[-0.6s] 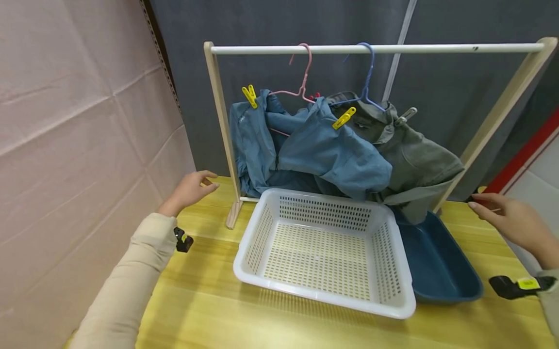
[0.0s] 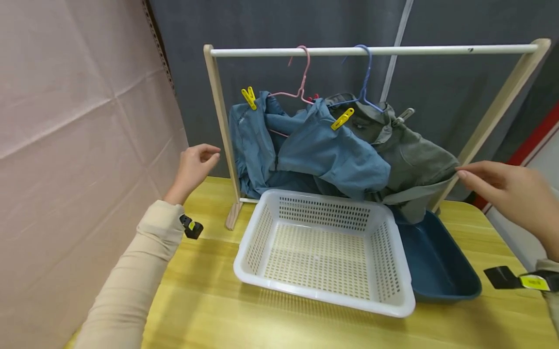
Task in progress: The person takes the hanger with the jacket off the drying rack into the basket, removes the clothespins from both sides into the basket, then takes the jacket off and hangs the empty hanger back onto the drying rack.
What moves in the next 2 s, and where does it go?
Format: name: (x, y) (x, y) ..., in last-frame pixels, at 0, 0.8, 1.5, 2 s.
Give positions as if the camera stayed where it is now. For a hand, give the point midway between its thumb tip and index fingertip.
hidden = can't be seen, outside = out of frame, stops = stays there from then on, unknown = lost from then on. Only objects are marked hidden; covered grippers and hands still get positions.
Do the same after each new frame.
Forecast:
left hand: (217, 151) (210, 116) (216, 116) (216, 116)
right hand: (463, 175) (411, 147) (373, 151) (371, 151)

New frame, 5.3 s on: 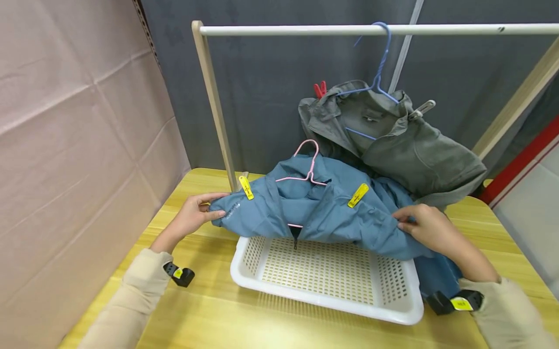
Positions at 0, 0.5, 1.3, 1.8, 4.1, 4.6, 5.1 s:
yellow clothespin: (358, 196) (355, 201) (352, 204) (354, 201) (426, 269) stops
right hand: (398, 223) (390, 229) (358, 202) (365, 198) unknown

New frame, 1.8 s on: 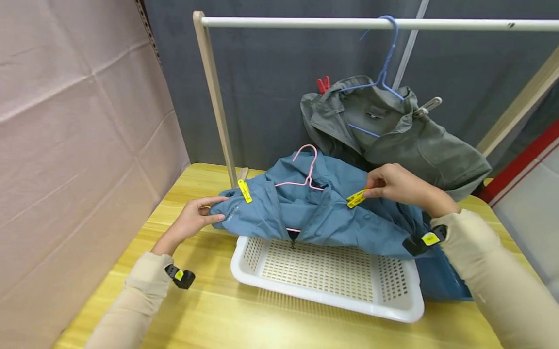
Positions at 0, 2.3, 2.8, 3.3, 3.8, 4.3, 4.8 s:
yellow clothespin: (356, 199) (426, 267) stops

